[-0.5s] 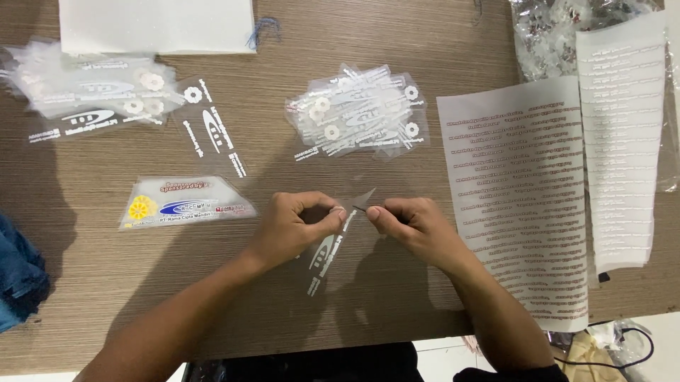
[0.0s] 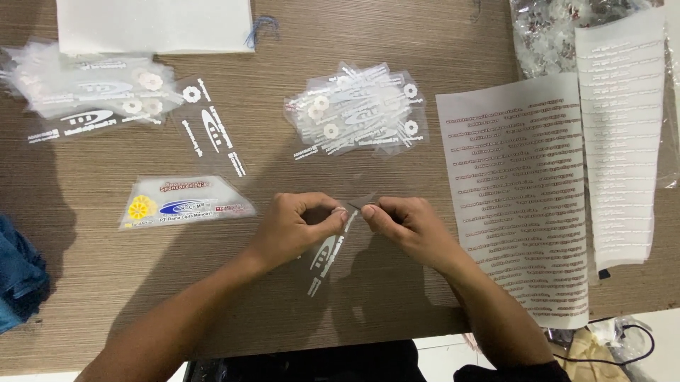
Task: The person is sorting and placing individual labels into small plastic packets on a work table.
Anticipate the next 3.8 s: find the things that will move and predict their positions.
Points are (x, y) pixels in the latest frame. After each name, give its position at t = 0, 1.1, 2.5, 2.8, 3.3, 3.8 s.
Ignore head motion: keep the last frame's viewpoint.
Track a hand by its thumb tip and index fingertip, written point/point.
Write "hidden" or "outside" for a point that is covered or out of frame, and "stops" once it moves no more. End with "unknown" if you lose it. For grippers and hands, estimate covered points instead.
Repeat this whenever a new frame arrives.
clear plastic label with white print: (328, 249) (331, 256) (343, 256) (337, 243) stops
thin dark picking tool: (360, 209) (379, 216) (393, 216) (366, 201) stops
left hand: (343, 216)/(346, 216) (346, 222)/(346, 229) (359, 239)/(359, 239) (347, 212)/(352, 217) (346, 211)/(353, 215) (351, 214)/(356, 218)
right hand: (364, 208)/(376, 236) (364, 223)/(362, 223) (369, 229)/(372, 232) (374, 199)/(370, 229) (371, 202)/(376, 231) (368, 204)/(376, 232)

